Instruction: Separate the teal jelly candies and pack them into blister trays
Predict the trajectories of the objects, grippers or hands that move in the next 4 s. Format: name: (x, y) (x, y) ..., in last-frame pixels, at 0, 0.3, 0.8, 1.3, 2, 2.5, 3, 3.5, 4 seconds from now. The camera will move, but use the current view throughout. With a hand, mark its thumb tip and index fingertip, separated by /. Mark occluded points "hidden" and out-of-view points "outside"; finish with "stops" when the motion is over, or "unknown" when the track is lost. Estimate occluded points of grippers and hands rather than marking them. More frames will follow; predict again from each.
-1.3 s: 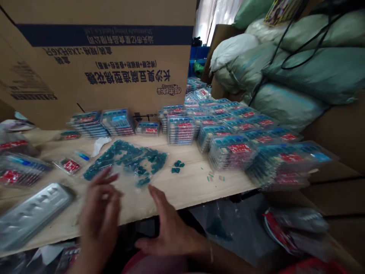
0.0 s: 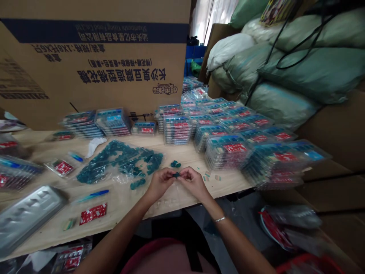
teal jelly candy: (178, 175) (179, 179) (166, 194) (171, 202) (177, 196) stops
teal jelly candy scrap: hidden hidden hidden (176, 176) (177, 174) (185, 166) (204, 176) stops
left hand: (177, 179)/(177, 175) (168, 183)/(164, 179) (165, 199)/(164, 189) (158, 207)/(160, 203) (157, 206)/(159, 203) (157, 206)/(159, 202) (157, 205)/(159, 202) (170, 177)/(170, 176) (168, 186)/(166, 184)
right hand: (178, 178)/(178, 175) (180, 179)/(180, 179) (170, 193)/(169, 193) (179, 205)/(171, 198) (180, 176)/(174, 176) (192, 170)/(188, 169) (176, 167)/(171, 163) (171, 179)/(168, 174) (168, 189)/(168, 183)

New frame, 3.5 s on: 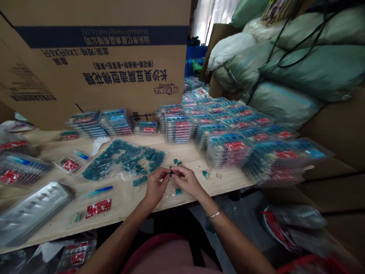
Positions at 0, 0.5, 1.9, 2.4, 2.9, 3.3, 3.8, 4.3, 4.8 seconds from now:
teal jelly candy: hidden hidden (175, 165) (175, 165) (175, 165) (177, 166) (174, 189) (172, 191) (172, 192)
left hand: (171, 173)/(171, 172) (169, 181)/(167, 179) (167, 173)/(169, 175) (171, 170)/(175, 172) (171, 169)/(175, 170) (177, 170)/(176, 171) (173, 193)/(170, 193) (163, 193)/(165, 195) (167, 171)/(174, 167)
right hand: (172, 175)/(169, 171) (169, 184)/(169, 179) (195, 175)/(189, 173) (195, 177)/(187, 175) (192, 177)/(191, 178) (178, 172)/(178, 169) (176, 195)/(176, 190) (172, 195)/(172, 196) (184, 178)/(181, 179)

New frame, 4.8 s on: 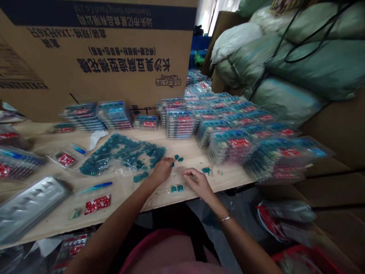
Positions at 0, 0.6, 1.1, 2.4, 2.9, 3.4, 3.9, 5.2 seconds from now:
teal jelly candy: (172, 164) (175, 165) (166, 191) (160, 200) stops
teal jelly candy: hidden hidden (181, 160) (167, 206) (164, 226) (159, 214) (156, 193) (154, 201)
left hand: (168, 168)/(176, 164) (155, 184)/(155, 186) (155, 191)/(157, 191) (167, 210)/(164, 206) (164, 230)/(158, 231) (159, 210)/(154, 214) (150, 198)/(153, 197) (157, 206)/(156, 201)
right hand: (186, 175)/(183, 176) (177, 169)/(173, 167) (169, 192)/(165, 193) (168, 211)/(172, 206) (164, 236)/(173, 225) (160, 217)/(163, 220) (159, 197)/(160, 198) (173, 180)/(173, 179)

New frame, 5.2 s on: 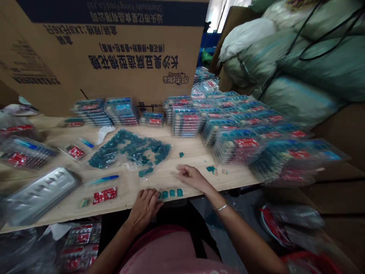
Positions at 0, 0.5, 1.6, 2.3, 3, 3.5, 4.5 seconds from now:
blister tray with red packet and blue tube: (101, 190) (101, 190) (101, 190) (101, 190) (112, 201) (122, 200) (170, 188)
clear blister tray for candies: (167, 193) (167, 193) (167, 193) (167, 193) (167, 193) (170, 202) (172, 217)
teal jelly candy: (180, 193) (180, 193) (180, 193) (180, 193) (180, 193) (185, 200) (184, 213)
teal jelly candy: (172, 193) (172, 193) (172, 193) (172, 193) (172, 193) (177, 200) (175, 216)
teal jelly candy: (165, 194) (165, 194) (165, 194) (165, 194) (165, 194) (169, 202) (165, 219)
teal jelly candy: (159, 195) (159, 195) (159, 195) (159, 195) (159, 195) (162, 202) hidden
left hand: (161, 200)/(160, 195) (162, 201)/(160, 195) (166, 206)/(162, 193) (156, 206)/(150, 182) (131, 221)/(128, 202) (132, 215)/(129, 199) (154, 224)/(163, 213)
right hand: (178, 176)/(177, 175) (191, 171)/(189, 172) (194, 163)/(188, 161) (152, 197)/(147, 197) (202, 195)/(198, 190) (192, 201)/(184, 192) (200, 214)/(190, 211)

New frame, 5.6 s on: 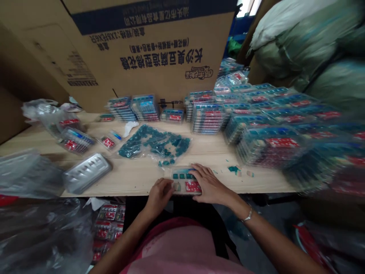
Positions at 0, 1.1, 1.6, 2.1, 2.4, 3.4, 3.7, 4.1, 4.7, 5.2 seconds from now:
clear blister tray for candies: (186, 178) (195, 160) (213, 153) stops
teal jelly candy: hidden (208, 162) (225, 158) stops
teal jelly candy: (182, 176) (196, 163) (212, 155) stops
teal jelly candy: (176, 176) (189, 162) (206, 154) stops
teal jelly candy: hidden (182, 163) (200, 152) stops
small green sachet: (177, 186) (178, 187) (179, 186) (179, 185) (174, 187) (177, 189) (177, 188) (175, 181) (172, 182) (167, 185)
left hand: (172, 190)/(174, 184) (177, 191)/(175, 174) (179, 193)/(177, 179) (178, 192)/(176, 181) (179, 193)/(178, 182) (180, 195)/(178, 185) (179, 194)/(178, 184) (174, 187)/(175, 188) (172, 187)/(170, 189) (168, 184)/(167, 179)
right hand: (194, 197)/(188, 175) (200, 158)/(197, 156) (197, 176)/(197, 179) (198, 177)/(198, 180) (180, 189)/(181, 189) (184, 194)/(184, 193) (182, 187)/(183, 190) (178, 183)/(175, 184) (175, 187)/(171, 190) (180, 196)/(181, 191)

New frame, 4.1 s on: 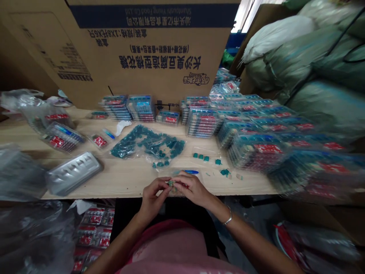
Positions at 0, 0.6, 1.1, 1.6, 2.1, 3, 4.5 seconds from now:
small green sachet: (171, 183) (167, 184) (162, 187) (168, 188) (168, 186) (166, 184) hidden
left hand: (170, 189)/(170, 189) (168, 188)/(165, 190) (163, 185)/(162, 180) (169, 186)/(166, 185) (169, 191)/(168, 184) (164, 186)/(164, 183) (168, 184)/(170, 180)
right hand: (174, 184)/(170, 186) (171, 188)/(166, 191) (175, 198)/(175, 193) (172, 189)/(171, 193) (169, 187)/(172, 189) (169, 185)/(171, 186) (207, 164)/(205, 165)

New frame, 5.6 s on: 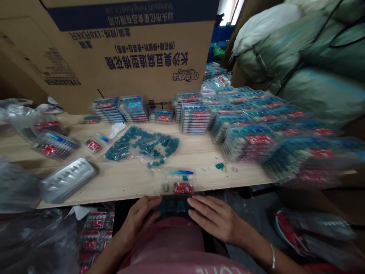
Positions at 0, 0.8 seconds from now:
clear blister tray for candies: (175, 205) (180, 177)
teal jelly candy: (180, 205) (181, 175)
teal jelly candy: (171, 205) (173, 176)
teal jelly candy: (163, 206) (167, 176)
left hand: (156, 215)/(162, 201) (163, 176)/(163, 170)
right hand: (202, 218)/(187, 215) (187, 175)/(185, 165)

